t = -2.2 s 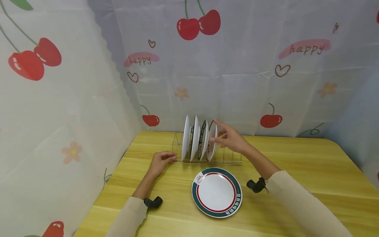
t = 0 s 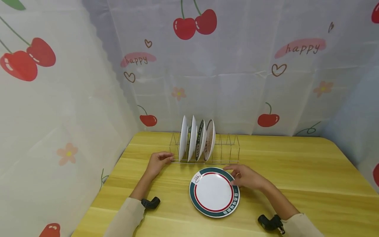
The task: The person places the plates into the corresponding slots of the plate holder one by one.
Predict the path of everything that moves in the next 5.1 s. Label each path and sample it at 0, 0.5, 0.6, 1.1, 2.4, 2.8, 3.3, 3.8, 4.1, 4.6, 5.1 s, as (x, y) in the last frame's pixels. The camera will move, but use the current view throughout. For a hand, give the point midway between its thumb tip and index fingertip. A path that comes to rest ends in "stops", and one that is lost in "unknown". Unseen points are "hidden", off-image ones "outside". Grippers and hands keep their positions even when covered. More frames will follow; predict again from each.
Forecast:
white plate with teal and red rim: (214, 192) (216, 193) (217, 194) (218, 194) (230, 182) (235, 170) (237, 156) (236, 137) (231, 132) (222, 135) (218, 140)
right hand: (228, 177) (228, 178) (229, 179) (228, 178) (240, 160) (248, 151) (253, 139) (247, 120) (241, 115) (227, 120) (221, 126)

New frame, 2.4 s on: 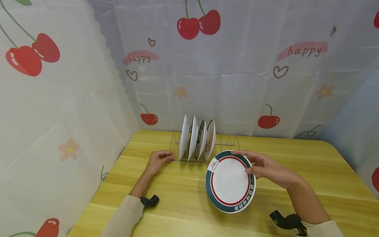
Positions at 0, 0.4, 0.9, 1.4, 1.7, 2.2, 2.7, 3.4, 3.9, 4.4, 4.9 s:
white plate with teal and red rim: (230, 182) (235, 169) (238, 156) (237, 137) (232, 133) (223, 135) (219, 140) (219, 140) (221, 140) (226, 137) (226, 137)
left hand: (175, 155) (174, 155) (174, 155) (174, 155) (175, 155) (174, 156) (175, 155) (175, 153) (175, 155) (180, 161) (176, 143)
right hand: (240, 160) (249, 151) (254, 139) (249, 121) (242, 116) (228, 120) (222, 126) (240, 137) (239, 142) (244, 136) (234, 138)

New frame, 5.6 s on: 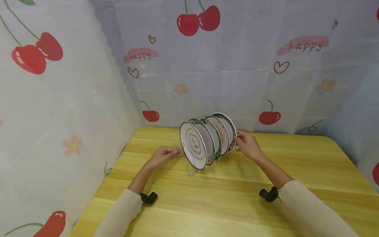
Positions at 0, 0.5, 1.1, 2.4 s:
white plate with orange sunburst: (219, 136) (221, 135) (221, 131) (220, 125)
white plate with teal and red rim: (227, 132) (228, 130) (227, 128) (222, 120)
wire plate rack with plates: (209, 150) (210, 152) (210, 152) (215, 158)
right hand: (235, 134) (240, 127) (226, 147) (242, 143)

